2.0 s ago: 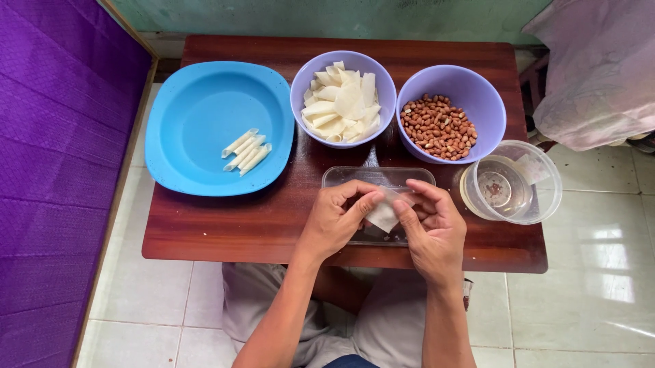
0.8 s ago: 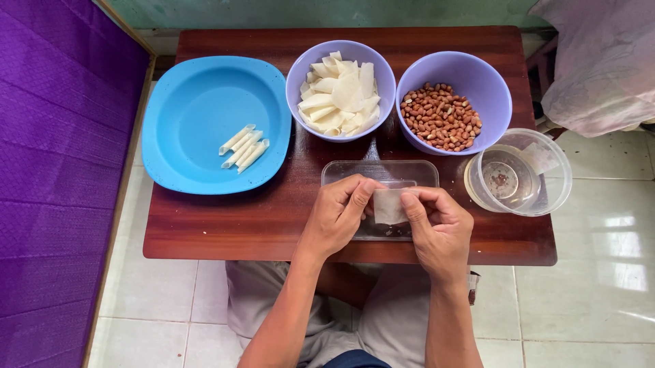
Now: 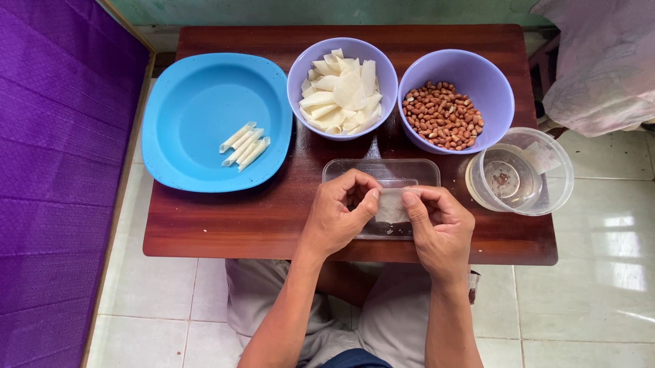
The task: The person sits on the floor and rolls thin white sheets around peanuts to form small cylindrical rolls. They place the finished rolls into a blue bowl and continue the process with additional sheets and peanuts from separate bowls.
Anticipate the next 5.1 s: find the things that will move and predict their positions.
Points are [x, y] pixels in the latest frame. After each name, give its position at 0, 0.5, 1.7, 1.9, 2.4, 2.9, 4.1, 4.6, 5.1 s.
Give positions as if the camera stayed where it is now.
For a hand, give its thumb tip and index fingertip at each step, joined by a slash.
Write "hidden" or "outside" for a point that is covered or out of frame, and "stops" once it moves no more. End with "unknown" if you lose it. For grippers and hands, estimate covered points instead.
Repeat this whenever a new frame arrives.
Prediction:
thin white square wrapper sheet: [391, 205] [386, 205] [390, 206] [388, 208] [401, 199] [396, 191] [393, 209] [390, 210] [390, 214]
left hand: [381, 194]/[380, 194] [377, 200]/[375, 200] [377, 199]/[377, 196] [375, 201]/[372, 202] [393, 211]/[385, 209] [377, 189]/[387, 188] [393, 205]/[387, 214] [399, 211]/[401, 204] [402, 204]/[404, 198]
right hand: [404, 194]/[404, 193] [395, 199]/[396, 197] [406, 193]/[406, 193] [403, 196]/[403, 194] [419, 190]/[418, 188] [415, 190]/[415, 177] [403, 201]/[409, 200] [409, 201]/[408, 198] [401, 212]/[414, 181]

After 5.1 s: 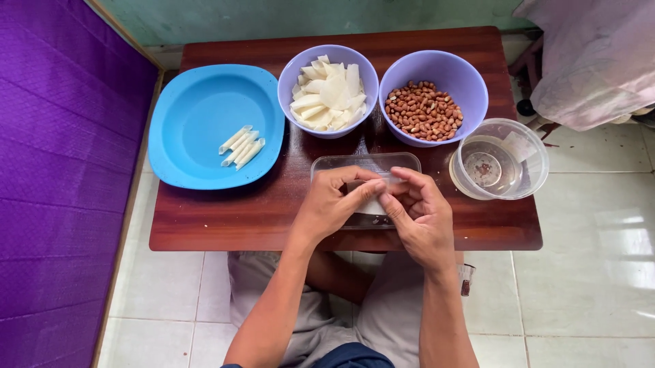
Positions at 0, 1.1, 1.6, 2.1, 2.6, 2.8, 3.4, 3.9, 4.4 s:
thin white square wrapper sheet: [372, 199] [368, 185] [379, 193] [384, 193] [368, 203] [365, 201] [382, 202] [372, 200] [364, 189]
left hand: [382, 188]/[384, 184] [359, 171]/[364, 156] [364, 177]/[374, 149] [384, 188]/[381, 195] [359, 182]/[360, 205] [369, 186]/[372, 202] [383, 187]/[385, 194] [376, 186]/[377, 186] [355, 177]/[357, 174]
right hand: [383, 197]/[393, 168] [390, 193]/[399, 171] [380, 184]/[372, 180] [392, 187]/[388, 183] [379, 190]/[379, 189] [377, 192]/[376, 192] [384, 193]/[385, 184] [390, 189]/[390, 187] [377, 184]/[386, 181]

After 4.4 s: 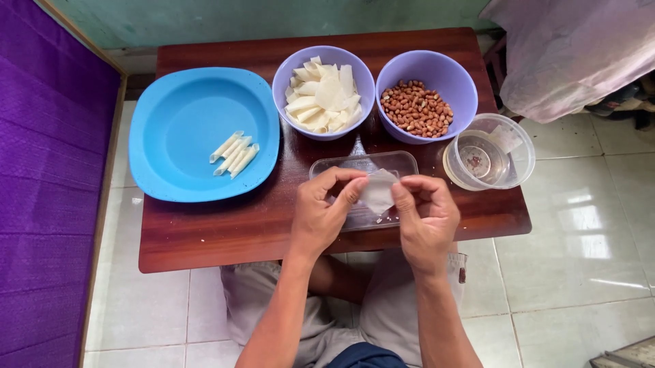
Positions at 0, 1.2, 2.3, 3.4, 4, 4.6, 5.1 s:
thin white square wrapper sheet: [379, 191] [394, 190] [388, 195] [386, 198] [382, 177] [385, 184] [379, 189]
left hand: [371, 181]/[372, 178] [392, 192]/[395, 186] [392, 188]/[391, 193] [398, 203]/[395, 203] [375, 193]/[371, 198] [381, 205]/[375, 191] [377, 191]/[376, 185]
right hand: [390, 185]/[398, 182] [423, 173]/[404, 159] [396, 184]/[395, 178] [401, 197]/[399, 196] [403, 177]/[396, 182] [395, 189]/[398, 181] [389, 192]/[393, 175]

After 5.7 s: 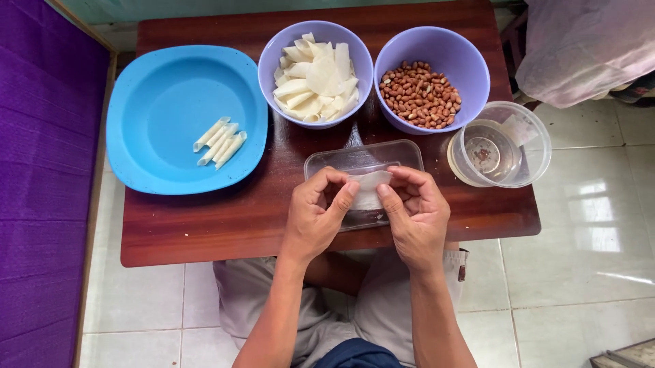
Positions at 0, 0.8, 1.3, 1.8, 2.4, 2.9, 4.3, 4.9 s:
thin white square wrapper sheet: [368, 189] [371, 192] [375, 192] [395, 188] [356, 188] [365, 185] [374, 183] [374, 183]
left hand: [360, 185]/[359, 192] [359, 182]/[362, 191] [378, 200]/[378, 188] [373, 219]/[373, 211] [345, 196]/[344, 176] [354, 198]/[355, 190] [399, 114]/[412, 110] [363, 181]/[374, 174]
right hand: [381, 186]/[390, 167] [386, 182]/[395, 164] [393, 198]/[405, 183] [399, 175]/[399, 173] [364, 193]/[363, 183] [377, 188]/[374, 183] [431, 82]/[438, 78] [400, 195]/[390, 193]

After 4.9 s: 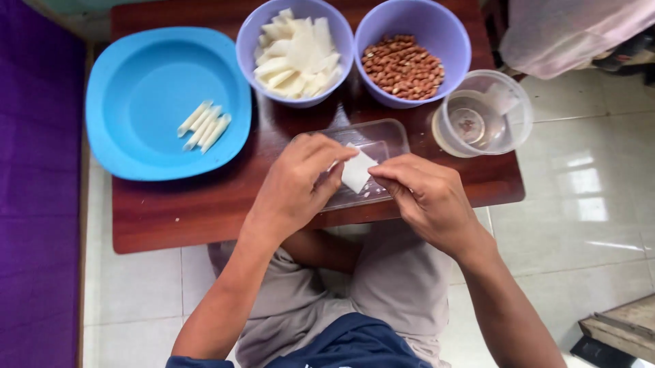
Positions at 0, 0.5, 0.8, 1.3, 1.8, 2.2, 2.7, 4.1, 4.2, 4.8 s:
thin white square wrapper sheet: [357, 170] [353, 157] [351, 152] [351, 151] [351, 150] [352, 152] [348, 154] stops
left hand: [342, 165]/[354, 157] [344, 183]/[346, 170] [344, 179]/[345, 167] [343, 179]/[344, 168] [350, 173]/[346, 172] [349, 174]/[345, 174] [343, 178]/[343, 168] [342, 173]/[340, 172] [342, 172]/[340, 173] [342, 172]/[338, 164]
right hand: [380, 177]/[370, 176] [363, 173]/[360, 171] [353, 171]/[351, 169] [358, 172]/[354, 168] [357, 168]/[355, 169] [357, 178]/[355, 173] [355, 173]/[354, 172] [357, 176]/[353, 170] [354, 180]/[350, 175] [355, 173]/[350, 170]

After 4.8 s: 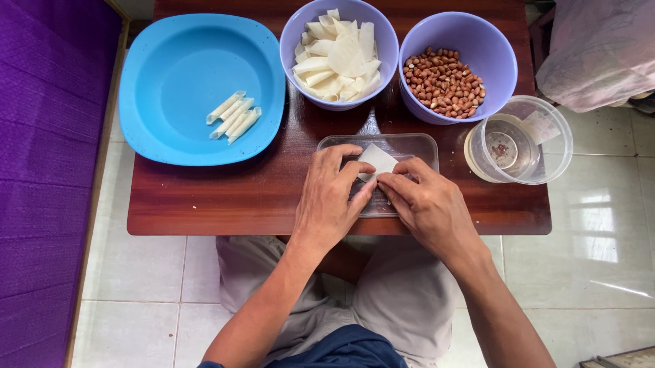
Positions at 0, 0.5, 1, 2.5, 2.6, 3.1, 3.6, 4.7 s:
thin white square wrapper sheet: [377, 163] [375, 161] [376, 160] [378, 168] [378, 167] [378, 165] [379, 165] [402, 158]
left hand: [373, 182]/[370, 174] [371, 181]/[370, 175] [372, 180]/[370, 171] [373, 181]/[367, 178] [373, 181]/[368, 176] [369, 178]/[366, 173] [369, 178]/[366, 171] [400, 182]/[399, 156]
right hand: [387, 185]/[381, 181] [381, 178]/[378, 176] [381, 177]/[379, 174] [385, 185]/[381, 179] [385, 182]/[381, 177] [380, 176]/[379, 172] [377, 175]/[376, 168] [409, 162]/[385, 173]

